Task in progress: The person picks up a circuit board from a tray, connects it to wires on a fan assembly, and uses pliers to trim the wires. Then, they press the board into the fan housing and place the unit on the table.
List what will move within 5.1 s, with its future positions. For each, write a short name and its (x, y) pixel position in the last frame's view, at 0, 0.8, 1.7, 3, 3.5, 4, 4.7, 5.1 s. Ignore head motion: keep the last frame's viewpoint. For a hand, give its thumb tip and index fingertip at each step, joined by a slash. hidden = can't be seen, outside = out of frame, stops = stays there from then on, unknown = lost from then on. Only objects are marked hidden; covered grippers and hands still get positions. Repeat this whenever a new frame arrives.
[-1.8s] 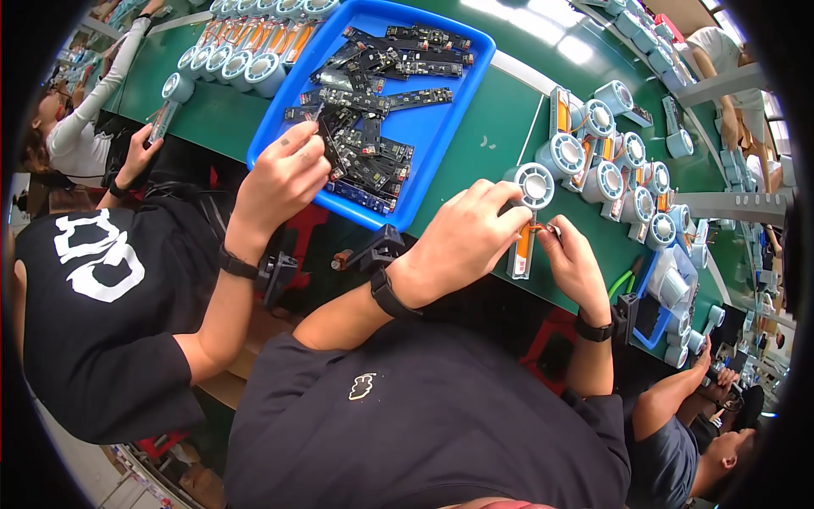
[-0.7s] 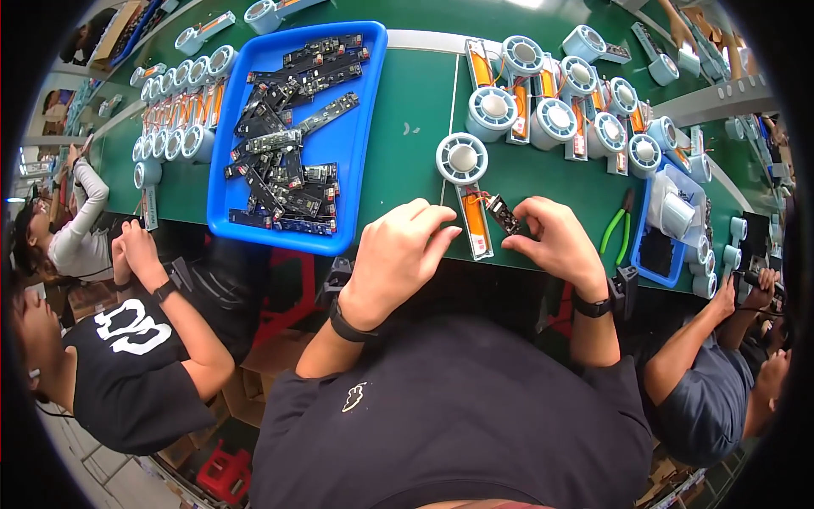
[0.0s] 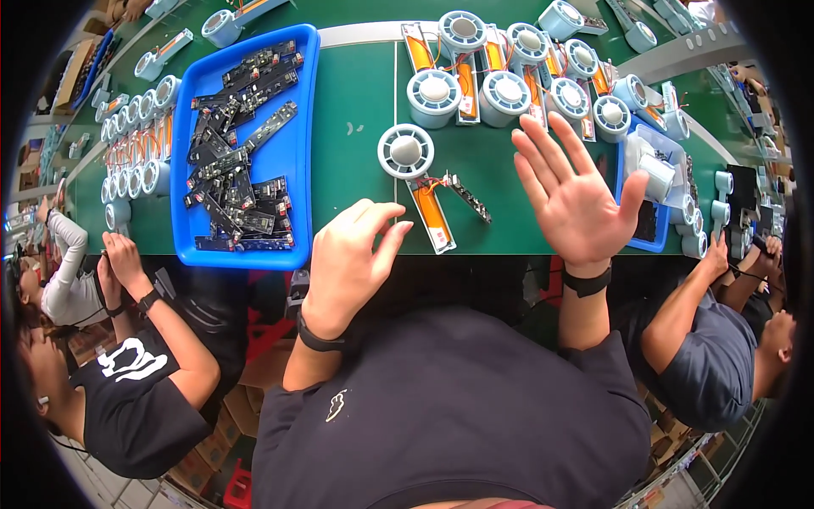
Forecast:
black circuit board: (471, 199) (471, 199) hidden hidden hidden (417, 209) (417, 224) (409, 211)
green-handled cutting pliers: (579, 218) (579, 218) (579, 218) (579, 218) (579, 218) (579, 218) (552, 269) (567, 229)
left hand: (404, 226)/(398, 214) (352, 282)/(345, 270) (280, 364)/(269, 354) (324, 326)/(313, 318) (339, 267)/(323, 243) (393, 224)/(377, 182) (328, 333)/(311, 299) (334, 279)/(322, 250)
right hand: (652, 169)/(547, 116) (417, 240)/(400, 211) (312, 285)/(324, 284) (369, 256)/(371, 206) (487, 218)/(493, 190) (563, 211)/(600, 175) (536, 286)/(553, 270) (566, 243)/(577, 208)

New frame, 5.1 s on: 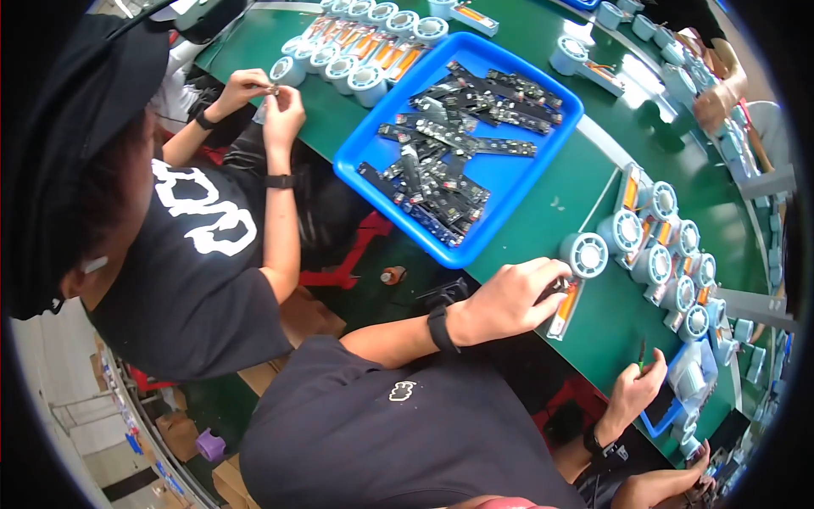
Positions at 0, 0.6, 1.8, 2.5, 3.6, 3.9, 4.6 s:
black circuit board: (558, 285) (570, 302) (572, 324) (571, 316) (561, 311) (560, 313) (553, 312)
green-handled cutting pliers: (641, 363) (631, 366) (645, 373) (625, 317) (593, 312) stops
left hand: (560, 298)/(567, 276) (570, 316)/(578, 291) (575, 337)/(580, 318) (581, 282)/(586, 294) (570, 274)/(575, 284) (570, 275)/(572, 284) (564, 279)/(566, 285)
right hand: (644, 368)/(661, 351) (669, 367)/(645, 363) (672, 384)/(648, 349) (623, 313)/(632, 295) (597, 314)/(603, 295) (595, 316)/(600, 298) (588, 311)/(593, 298)

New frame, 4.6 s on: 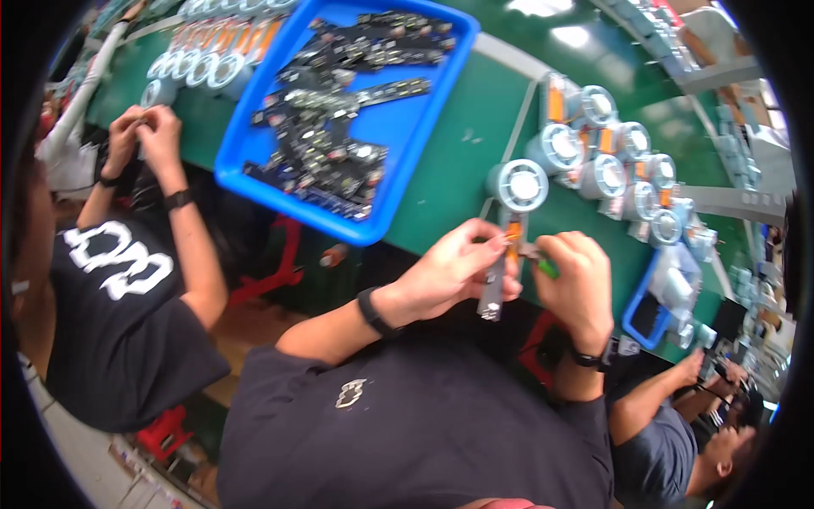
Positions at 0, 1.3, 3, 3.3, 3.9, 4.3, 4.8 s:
black circuit board: (493, 282) (494, 276) (493, 275) (500, 268) (509, 274) (515, 279) (526, 283)
green-handled cutting pliers: (542, 261) (541, 253) (589, 264) (560, 249) (549, 254) (555, 253) (558, 255)
left hand: (496, 239)/(503, 241) (489, 228)/(498, 238) (489, 224)/(497, 234) (492, 221)/(503, 231) unknown
right hand: (541, 264)/(543, 247) (540, 255)/(544, 239) (572, 262)/(578, 238) (560, 251)/(555, 226) (552, 253)/(550, 230) (559, 252)/(560, 234) (551, 243)/(563, 237)

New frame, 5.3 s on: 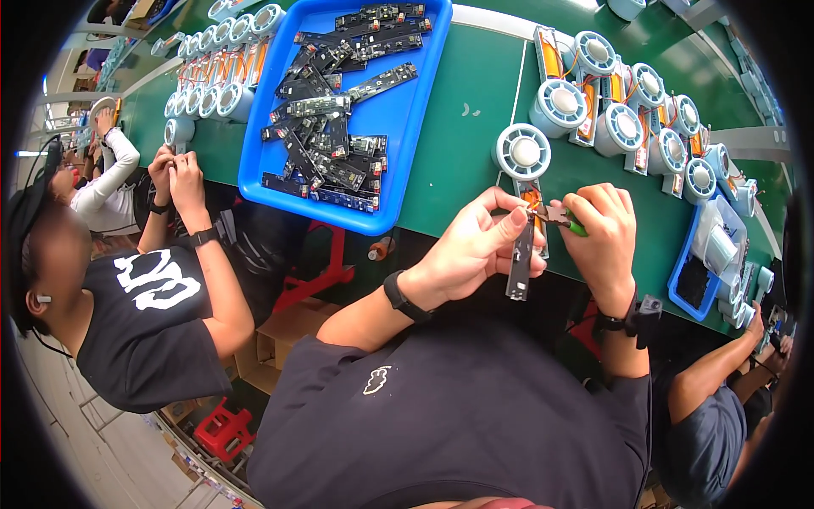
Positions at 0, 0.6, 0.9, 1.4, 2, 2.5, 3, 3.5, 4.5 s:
black circuit board: (521, 257) (520, 243) (524, 244) (508, 247) (516, 245) (511, 243) (512, 238) (507, 243) (518, 238)
green-handled cutting pliers: (570, 223) (567, 214) (568, 218) (569, 219) (563, 215) (553, 209) (549, 210) (559, 221) (566, 216)
left hand: (514, 203)/(521, 209) (508, 189)/(524, 199) (501, 196)/(519, 208) (505, 201)/(519, 199) (497, 191)/(516, 197) (507, 192)/(519, 195) (512, 189)/(521, 195) (515, 198)/(528, 195) (508, 183)/(523, 195)
right hand: (561, 208)/(571, 203) (566, 190)/(575, 185) (563, 197)/(574, 193) (554, 227)/(560, 216) (557, 194)/(568, 192) (561, 219)/(563, 206) (561, 217)/(559, 212) (556, 222)/(566, 217) (569, 218)/(571, 205)

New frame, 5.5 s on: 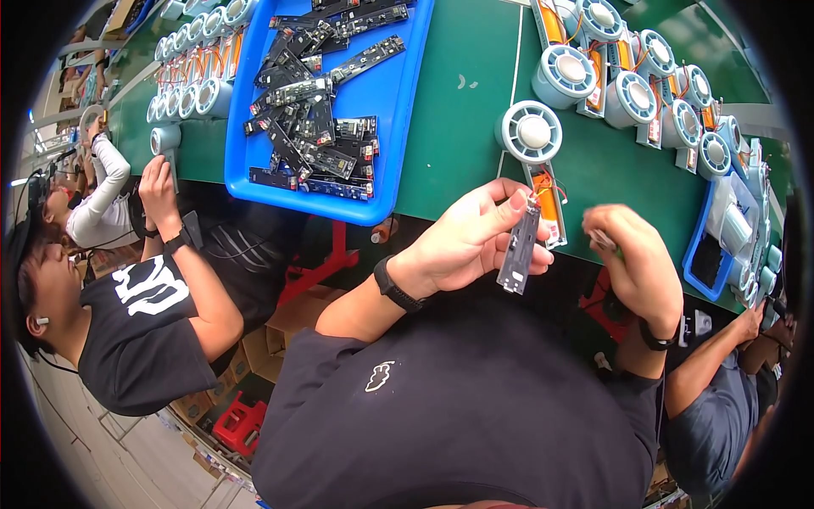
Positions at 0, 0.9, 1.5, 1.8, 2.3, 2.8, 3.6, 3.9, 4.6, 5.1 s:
black circuit board: (520, 248) (528, 255) (528, 251) (535, 255) (535, 252) (537, 247) (532, 256) (532, 262) stops
green-handled cutting pliers: (604, 241) (564, 208) (566, 207) (573, 208) (580, 205) (571, 196) (578, 245) (569, 219) (572, 217) (571, 211)
left hand: (513, 183)/(531, 191) (522, 199)/(528, 196) (521, 199)/(526, 193) (530, 205)/(530, 199) (538, 198)/(543, 195) (533, 198)/(540, 193) (525, 199)/(534, 197) (524, 207)/(532, 207) (533, 212)/(538, 206) (537, 217)/(537, 206)
right hand: (597, 245)/(592, 223) (589, 219)/(580, 193) (584, 207)/(580, 195) (579, 204)/(581, 196) (577, 194)/(587, 191) (572, 190)/(581, 186) (599, 240)/(585, 211) (592, 227)/(583, 200) (578, 222)/(581, 199) (583, 213)/(585, 190)

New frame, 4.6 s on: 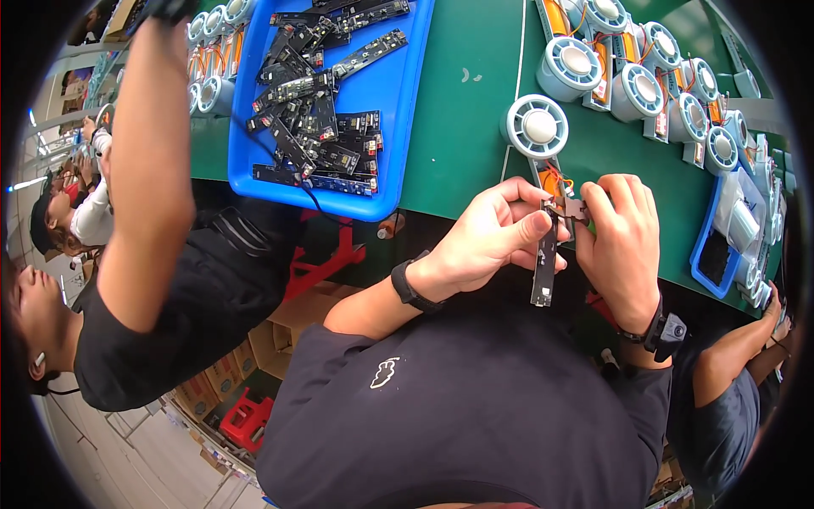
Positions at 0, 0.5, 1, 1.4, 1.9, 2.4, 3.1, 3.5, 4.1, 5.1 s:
black circuit board: (546, 258) (545, 260) (550, 261) (571, 263) (541, 257) (556, 250) (520, 170) (555, 189) (556, 196) (542, 166)
green-handled cutting pliers: (580, 214) (579, 207) (582, 216) (582, 207) (589, 206) (592, 197) (665, 186) stops
left hand: (541, 209)/(546, 203) (545, 215)/(545, 203) (546, 215)/(546, 203) (547, 214)/(552, 204) (556, 228)/(551, 206) (548, 203)/(550, 190) (525, 183)/(530, 161) (549, 196)/(563, 173) (547, 196)/(557, 174) (533, 175)/(542, 152)
right hand: (587, 219)/(590, 196) (592, 210)/(593, 187) (581, 206)/(592, 201) (584, 184)/(594, 185) (579, 201)/(587, 194) (588, 184)/(597, 177) (593, 187)/(593, 157) (583, 165)/(582, 149) (569, 168)/(572, 154) (561, 171)/(567, 155)

